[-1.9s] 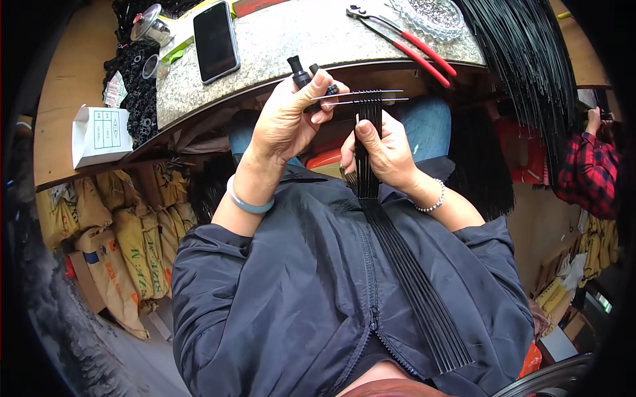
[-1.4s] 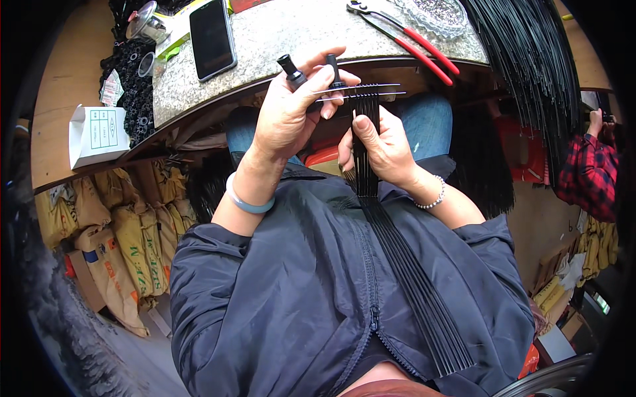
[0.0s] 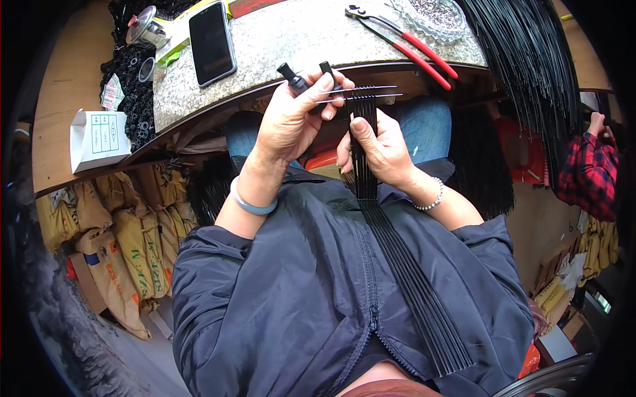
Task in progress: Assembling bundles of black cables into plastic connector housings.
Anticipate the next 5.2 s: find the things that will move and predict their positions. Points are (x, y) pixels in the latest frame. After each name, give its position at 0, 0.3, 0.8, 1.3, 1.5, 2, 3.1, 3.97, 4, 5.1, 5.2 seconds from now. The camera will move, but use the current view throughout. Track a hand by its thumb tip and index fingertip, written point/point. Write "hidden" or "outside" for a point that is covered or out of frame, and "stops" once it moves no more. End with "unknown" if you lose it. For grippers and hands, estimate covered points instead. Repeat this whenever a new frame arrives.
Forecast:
wide black plastic connector housing: (294, 80) (294, 86) (282, 110) (286, 108) (286, 107) (292, 102) (283, 126) (325, 58) (326, 58) (328, 61) (331, 62)
slim black plastic connector tube: (329, 75) (333, 80) (335, 84) (333, 82) (332, 87) (334, 88) (333, 82) hidden hidden hidden hidden
left hand: (325, 77)/(341, 73) (330, 82)/(344, 79) (304, 90)/(332, 79) (339, 105)/(337, 82) (335, 108)/(337, 84) (332, 109)/(339, 98) (324, 111)/(315, 95) (319, 52)/(341, 52) (320, 52)/(341, 50) (335, 82)/(344, 81) (332, 87)/(345, 77)
right hand: (358, 117)/(346, 123) (357, 118)/(345, 125) (350, 120)/(337, 120) (353, 121)/(338, 121) (357, 117)/(336, 122) (365, 112)/(333, 126) (360, 101)/(340, 148) (357, 103)/(340, 149) (358, 103)/(340, 149) (360, 107)/(342, 151) (362, 107)/(343, 153)

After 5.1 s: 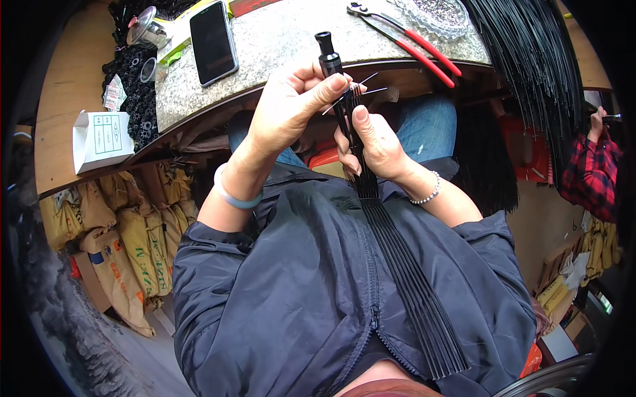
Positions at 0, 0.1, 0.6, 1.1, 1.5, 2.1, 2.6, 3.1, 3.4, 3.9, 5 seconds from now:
bundle of black rods threaded with wire: (374, 211) (374, 211) (371, 214) (392, 243) (334, 70) (317, 74) (302, 84) (308, 85) stops
wide black plastic connector housing: (330, 60) (333, 60) (340, 69) (377, 150) (308, 5) (328, 18) (307, 20) (299, 19) stops
left hand: (337, 81)/(347, 79) (334, 86)/(347, 75) (350, 115)/(356, 77) (360, 180)/(361, 144) (287, 45)/(335, 29) (342, 63)/(320, 37) (310, 57)/(304, 37) (307, 55)/(300, 38) (302, 54)/(298, 39) (305, 59)/(301, 41) (306, 54)/(301, 36)
right hand: (363, 105)/(345, 149) (364, 106)/(346, 151) (371, 109)/(352, 153) (384, 161)/(343, 167) (330, 64)/(324, 97) (333, 74)/(317, 89) (330, 74)/(320, 72) (324, 64)/(314, 67) (317, 68)/(310, 67) (316, 70)/(308, 69) (317, 65)/(309, 62)

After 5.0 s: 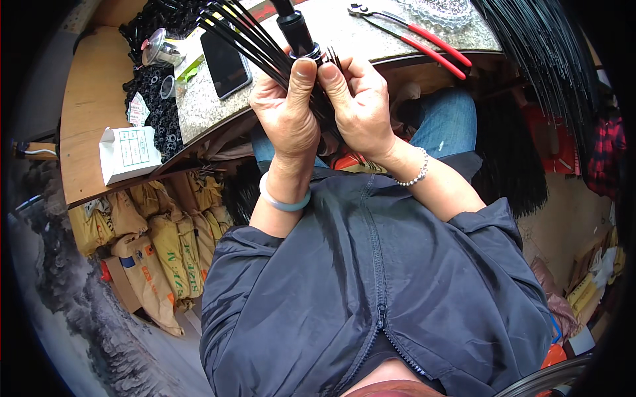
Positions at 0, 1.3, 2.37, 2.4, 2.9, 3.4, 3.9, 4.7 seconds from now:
bundle of black rods threaded with wire: (316, 96) (314, 99) (318, 101) (318, 100) (316, 103) (315, 100) (315, 96) (246, 85)
wide black plastic connector housing: (295, 29) (293, 32) (288, 35) (289, 35) (280, 41) (278, 42) (286, 43) (235, 67)
left hand: (305, 63)/(300, 45) (295, 73)/(300, 47) (296, 71)/(294, 49) (298, 70)/(294, 49) (297, 71)/(292, 48) (285, 77)/(289, 44) (272, 79)/(300, 46) (313, 60)/(315, 42)
right hand: (320, 71)/(314, 69) (318, 72)/(311, 72) (320, 79)/(311, 74) (319, 80)/(311, 74) (318, 85)/(311, 76) (319, 78)/(313, 74) (319, 76)/(312, 73) (302, 150)/(330, 28)

